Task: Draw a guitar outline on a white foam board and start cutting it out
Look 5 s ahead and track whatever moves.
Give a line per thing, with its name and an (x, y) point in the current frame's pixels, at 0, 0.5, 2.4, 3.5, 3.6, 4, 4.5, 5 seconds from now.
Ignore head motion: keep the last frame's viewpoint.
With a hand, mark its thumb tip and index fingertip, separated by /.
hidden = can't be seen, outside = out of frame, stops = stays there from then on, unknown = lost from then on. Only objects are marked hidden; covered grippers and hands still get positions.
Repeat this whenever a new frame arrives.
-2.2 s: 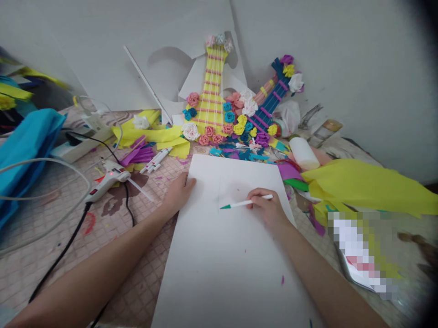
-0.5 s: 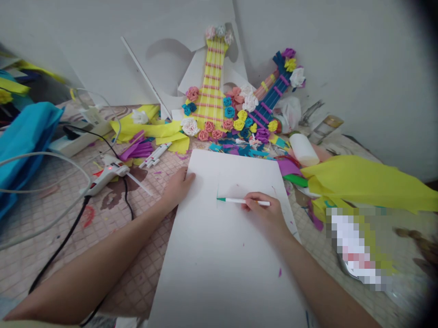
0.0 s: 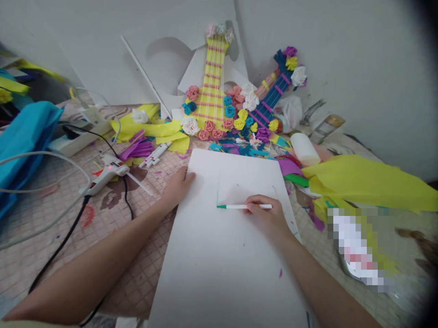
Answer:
white foam board: (231, 228) (232, 227) (222, 211) (225, 220) stops
white marker with green tip: (244, 207) (251, 204) (262, 172) (257, 171) stops
left hand: (192, 174)/(193, 173) (193, 174)/(193, 173) (183, 169)/(186, 166) stops
right hand: (248, 205)/(246, 207) (255, 201)/(254, 204) (266, 170)/(265, 172) (262, 169)/(260, 172) stops

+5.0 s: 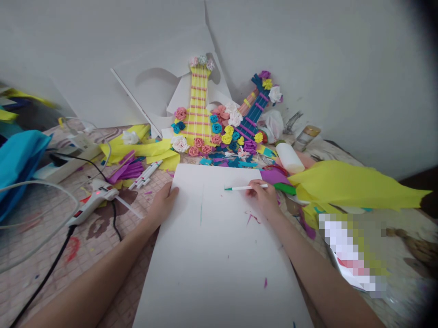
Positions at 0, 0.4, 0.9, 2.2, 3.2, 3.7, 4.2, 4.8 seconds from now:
white marker with green tip: (246, 188) (247, 190) (254, 190) (251, 209) (252, 217) (256, 208) (242, 243) (225, 249)
right hand: (251, 184)/(249, 188) (251, 186)/(249, 190) (262, 186)/(262, 193) (256, 205)/(255, 208) (255, 212)/(255, 216) (263, 205)/(263, 209) (249, 245)/(244, 241) (228, 254)/(225, 247)

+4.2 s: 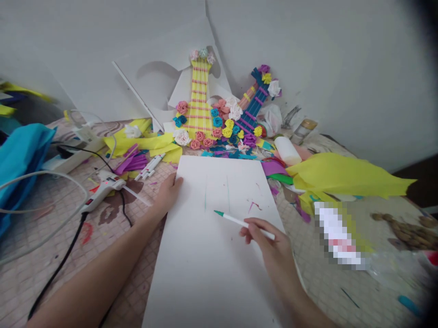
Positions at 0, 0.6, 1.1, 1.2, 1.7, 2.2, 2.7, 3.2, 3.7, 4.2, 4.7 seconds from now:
white marker with green tip: (244, 224) (228, 230) (227, 232) (226, 232) (218, 242) (215, 254) (223, 237) (216, 237) (218, 246) (222, 253) (235, 261)
right hand: (250, 225)/(246, 223) (231, 234)/(228, 230) (230, 237)/(226, 232) (230, 237)/(226, 232) (223, 246)/(217, 245) (220, 251)/(217, 254) (229, 237)/(225, 237) (220, 237)/(216, 239) (222, 241)/(219, 247) (228, 248)/(225, 253) (239, 252)/(237, 259)

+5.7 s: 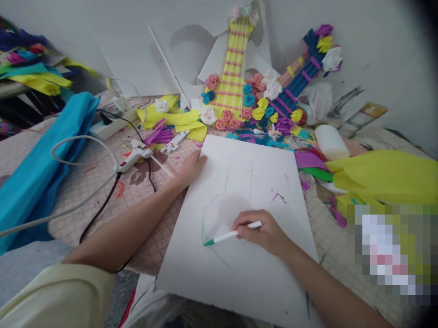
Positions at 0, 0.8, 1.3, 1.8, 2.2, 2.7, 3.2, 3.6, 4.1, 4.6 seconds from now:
white marker with green tip: (233, 233) (243, 254) (248, 258) (234, 218) (231, 233) (231, 238) (233, 241) (235, 235) (233, 239) (236, 254)
right hand: (237, 229)/(235, 234) (245, 247)/(242, 255) (249, 250)/(248, 258) (239, 218)/(235, 222) (236, 228)/(233, 236) (236, 235)/(233, 242) (239, 239)/(236, 243) (238, 233)/(236, 236) (236, 237)/(234, 240) (239, 252)/(237, 256)

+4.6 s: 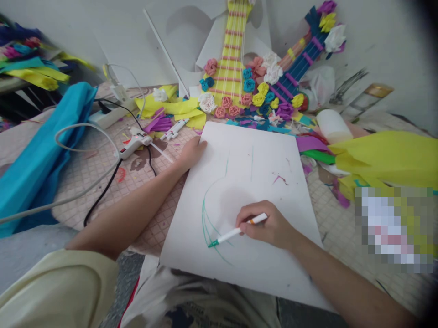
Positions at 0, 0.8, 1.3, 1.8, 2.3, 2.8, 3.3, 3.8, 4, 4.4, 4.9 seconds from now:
white foam board: (243, 194) (243, 193) (242, 193) (242, 194) (242, 195) (242, 193) (239, 194) (238, 194) (244, 183) (234, 192) (226, 196)
white marker with green tip: (237, 231) (252, 241) (256, 241) (260, 241) (277, 209) (369, 254) (326, 226) (338, 218) outside (387, 284) (268, 230)
left hand: (204, 143)/(206, 144) (204, 144)/(206, 146) (204, 144)/(206, 145) (204, 143)/(206, 146) (204, 144)/(206, 146) (203, 142)/(204, 140) (202, 142)/(204, 140) (200, 138)/(201, 136) (193, 129)/(193, 126) (166, 162)/(161, 157) (158, 186)/(152, 183)
right hand: (240, 228)/(238, 232) (254, 233)/(252, 240) (255, 235)/(255, 239) (258, 233)/(259, 239) (281, 198)/(279, 204) (385, 264)/(361, 242) (332, 225)/(318, 218) (325, 211)/(314, 193) outside/(411, 248) (370, 275)/(359, 250) (267, 238)/(265, 223)

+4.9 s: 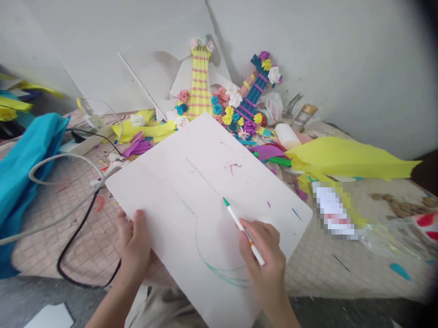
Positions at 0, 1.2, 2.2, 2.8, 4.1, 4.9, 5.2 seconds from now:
white foam board: (209, 208) (207, 206) (205, 205) (204, 205) (213, 196) (224, 197) (224, 197)
white marker with green tip: (243, 231) (237, 228) (242, 225) (251, 226) (349, 219) (273, 184) (266, 186)
left hand: (142, 209)/(136, 207) (141, 211)/(134, 207) (143, 210)/(134, 208) (142, 211)/(135, 207) (155, 158)/(156, 153) (173, 204)/(175, 188) (171, 272)/(165, 228)
right hand: (244, 238)/(240, 225) (240, 233)/(234, 222) (242, 230)/(238, 219) (249, 232)/(248, 219) (344, 212)/(336, 207) (269, 181)/(268, 184) (265, 184)/(263, 186)

